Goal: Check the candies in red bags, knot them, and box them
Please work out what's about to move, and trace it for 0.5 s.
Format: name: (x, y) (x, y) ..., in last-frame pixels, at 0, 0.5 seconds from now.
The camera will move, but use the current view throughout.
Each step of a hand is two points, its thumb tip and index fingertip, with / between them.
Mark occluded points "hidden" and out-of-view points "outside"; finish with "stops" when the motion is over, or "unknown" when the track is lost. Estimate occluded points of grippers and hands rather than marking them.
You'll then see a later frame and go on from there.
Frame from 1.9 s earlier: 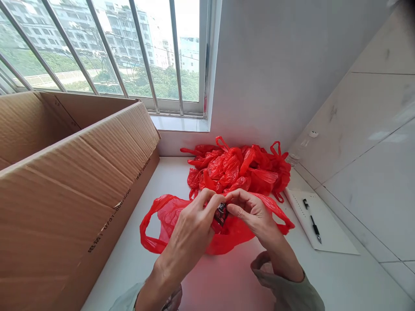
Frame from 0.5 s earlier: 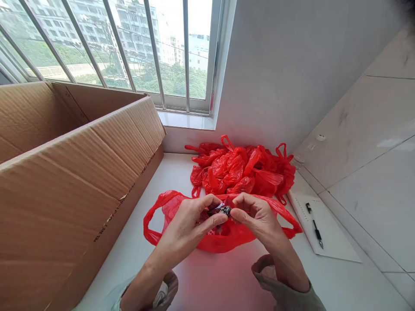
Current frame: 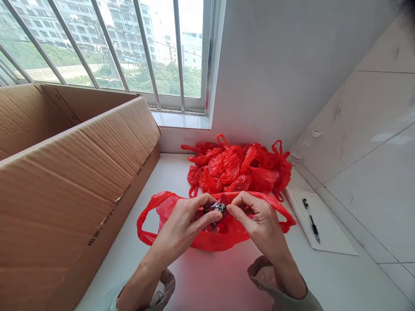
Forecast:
left hand: (223, 211)/(217, 217) (222, 223)/(215, 225)
right hand: (228, 205)/(233, 217) (228, 204)/(241, 214)

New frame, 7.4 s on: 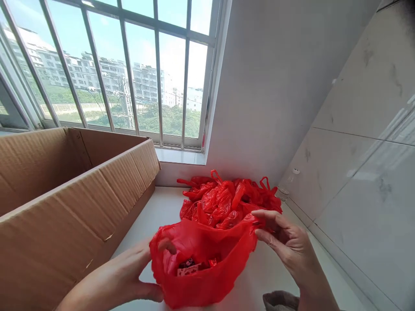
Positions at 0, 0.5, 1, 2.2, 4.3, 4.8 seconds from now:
red plastic bag of candies: (201, 266) (197, 262) (201, 269) (207, 277) (203, 293) (200, 285)
left hand: (157, 302)/(179, 248) (130, 294)/(147, 244) outside/(189, 242) (203, 246)/(208, 243) unknown
right hand: (256, 231)/(251, 217) (259, 211)/(255, 208) (257, 217)/(253, 209) (210, 235)/(212, 243) (207, 262)/(184, 245) (206, 256)/(195, 256)

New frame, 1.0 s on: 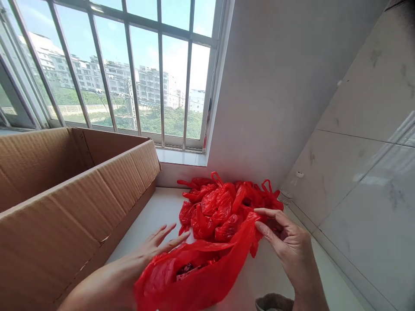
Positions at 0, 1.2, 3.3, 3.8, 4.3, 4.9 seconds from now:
red plastic bag of candies: (198, 275) (203, 284) (198, 302) (195, 293) (205, 277) (201, 280)
left hand: outside/(186, 245) (200, 250)/(206, 246) unknown
right hand: (257, 220)/(254, 212) (207, 239)/(210, 247) (202, 269)/(179, 250) (203, 261)/(191, 260) (239, 226)/(231, 227) (243, 245)/(231, 228)

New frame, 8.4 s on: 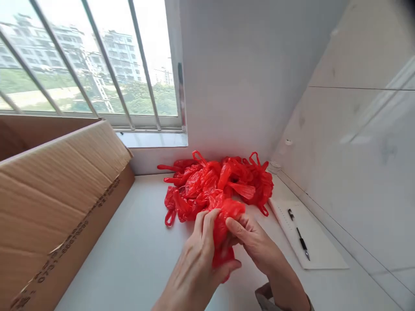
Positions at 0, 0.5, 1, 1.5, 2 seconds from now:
red plastic bag of candies: (224, 232) (147, 266) (162, 249) (156, 279) (160, 251)
left hand: (221, 254)/(223, 219) (141, 253)/(162, 219) (124, 243)/(133, 241) (145, 253)/(148, 254) (121, 251)/(115, 258)
right hand: (223, 220)/(218, 239) (156, 243)/(151, 238) (199, 215)/(203, 223) (178, 258)/(169, 256) (201, 213)/(213, 223)

